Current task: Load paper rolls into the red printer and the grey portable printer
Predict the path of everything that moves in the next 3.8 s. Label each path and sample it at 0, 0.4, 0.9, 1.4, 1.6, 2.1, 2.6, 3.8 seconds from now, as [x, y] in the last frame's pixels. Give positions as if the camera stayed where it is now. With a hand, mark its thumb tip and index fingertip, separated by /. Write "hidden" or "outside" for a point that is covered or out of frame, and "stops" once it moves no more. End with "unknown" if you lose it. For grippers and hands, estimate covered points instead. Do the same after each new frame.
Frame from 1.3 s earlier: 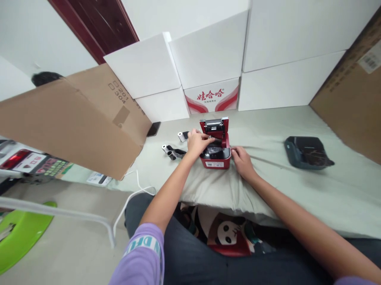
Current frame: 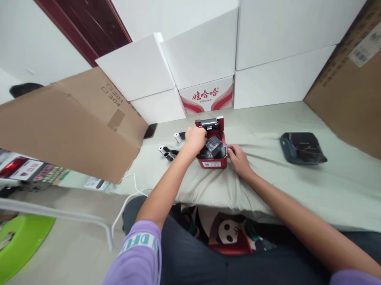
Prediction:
left hand: [205, 138]/[205, 139] [211, 144]/[212, 142] [208, 141]/[213, 135] [210, 146]/[215, 142] [211, 146]/[214, 147] [212, 160]/[217, 155] [211, 162]/[216, 158] [204, 162]/[208, 145]
right hand: [228, 149]/[227, 152] [228, 148]/[225, 150] [228, 149]/[227, 151] [228, 149]/[227, 152] [228, 149]/[226, 152] [226, 121]/[224, 119] [225, 129]/[217, 129] [219, 142]/[216, 128]

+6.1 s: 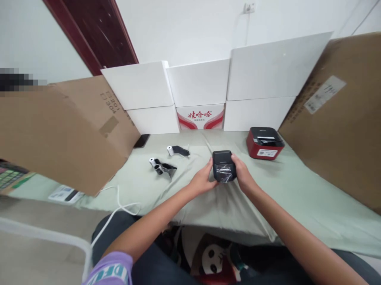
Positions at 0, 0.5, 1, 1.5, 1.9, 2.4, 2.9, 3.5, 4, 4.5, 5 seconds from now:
grey portable printer: [224, 166] [205, 174] stops
left hand: [219, 183]/[214, 157] [203, 189]/[200, 169] [201, 188]/[200, 171] [201, 185]/[200, 172] [196, 172]/[197, 173] [196, 173]/[194, 174] [195, 175]/[194, 175] [195, 174]/[194, 174] [196, 175]/[195, 175] [197, 174]/[195, 175] [198, 174]/[198, 173]
right hand: [231, 157]/[223, 152] [212, 171]/[212, 162] [212, 175]/[215, 162] [213, 175]/[217, 161] [212, 175]/[215, 162] [211, 175]/[213, 162] [211, 175]/[213, 163] [211, 176]/[213, 163] [210, 176]/[212, 163] [212, 175]/[213, 164] [212, 174]/[213, 164]

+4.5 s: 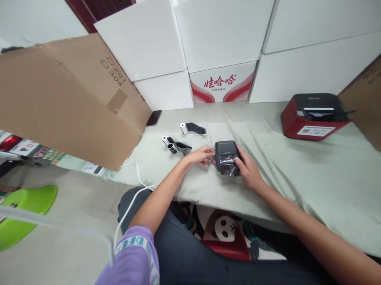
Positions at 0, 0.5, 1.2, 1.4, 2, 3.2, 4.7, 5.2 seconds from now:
grey portable printer: [227, 158] [227, 157] [228, 158] [228, 158] [228, 158] [229, 154] hidden [225, 143]
paper roll with glossy black tail: hidden hidden hidden hidden hidden [228, 149] [180, 133] [181, 135]
left hand: [216, 155]/[214, 156] [217, 155]/[216, 154] [213, 172]/[214, 150] [211, 168]/[216, 154] [210, 166]/[217, 155] [216, 160]/[217, 151] unknown
right hand: [235, 157]/[235, 144] [235, 157]/[235, 144] [234, 159]/[236, 145] [232, 160]/[236, 145] [231, 162]/[237, 144] [237, 143]/[234, 141] [180, 135]/[177, 131] [187, 126]/[182, 125]

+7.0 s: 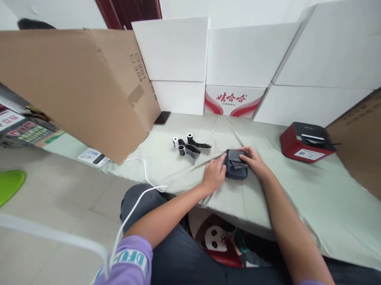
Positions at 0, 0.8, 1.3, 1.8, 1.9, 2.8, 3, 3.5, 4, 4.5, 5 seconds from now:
red printer: [307, 143] [307, 143] [307, 143] [307, 143] [307, 143] [290, 136] [248, 140] [234, 156] stops
grey portable printer: [236, 164] [236, 166] [278, 172] [326, 179] [328, 184] stops
paper roll with scuffed dark tail: hidden hidden hidden hidden hidden hidden hidden hidden [234, 154] [235, 151] [229, 136]
left hand: [224, 167]/[227, 155] [217, 168]/[221, 150] [217, 167]/[218, 150] [217, 167]/[219, 151] [222, 160]/[225, 147] [277, 133]/[277, 137] [236, 140]/[236, 140] [219, 155]/[221, 151] [219, 156]/[219, 153] [232, 152]/[239, 154] [227, 143]/[228, 131]
right hand: [238, 156]/[242, 151] [238, 171]/[244, 160] unknown

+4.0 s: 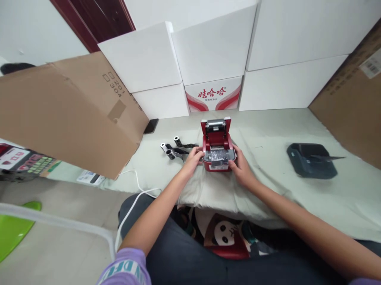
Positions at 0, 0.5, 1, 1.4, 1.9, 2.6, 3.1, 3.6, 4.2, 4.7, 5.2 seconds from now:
paper roll with scuffed dark tail: [217, 149] [218, 145] [205, 133] [163, 162] [164, 165] stops
white paper roll with dark tail: [164, 147] [164, 147] [164, 147] [164, 147] [164, 147] [167, 138] [207, 138] [215, 142] [217, 147] hidden hidden
left hand: [204, 153]/[205, 150] [216, 147]/[223, 147] [204, 139]/[205, 127] [161, 164]/[161, 157] [161, 155]/[158, 146] [165, 131]/[163, 125] [211, 139]/[209, 132] [217, 144]/[221, 143] [223, 166]/[225, 153] [216, 162]/[223, 160] [207, 147]/[208, 137]
right hand: [228, 160]/[230, 144] [228, 160]/[231, 144] [228, 159]/[230, 144] [228, 160]/[230, 144] [228, 160]/[229, 144] [228, 159]/[229, 144] [227, 159]/[229, 144] [227, 159]/[228, 144] [233, 138]/[232, 131] [233, 135]/[223, 133] [227, 147]/[224, 127]

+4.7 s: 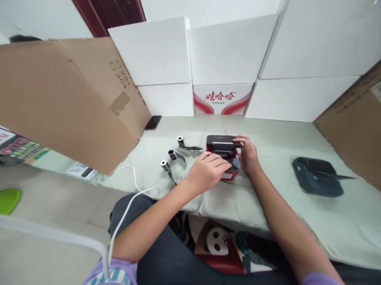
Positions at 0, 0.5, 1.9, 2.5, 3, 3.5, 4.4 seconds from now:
red printer: [223, 158] [224, 157] [225, 158] [279, 131] [302, 137] stops
grey portable printer: [317, 177] [317, 177] [317, 177] [317, 177] [317, 177] [289, 167] [229, 169]
left hand: [224, 168]/[231, 167] [217, 151]/[218, 141] [220, 170]/[216, 147] [277, 150]/[265, 120] [300, 152]/[283, 127] [284, 187]/[277, 152] [228, 187]/[222, 163]
right hand: [243, 141]/[231, 138] [235, 153]/[232, 132] [226, 177]/[233, 151] [287, 147]/[281, 132] [313, 146]/[314, 137] unknown

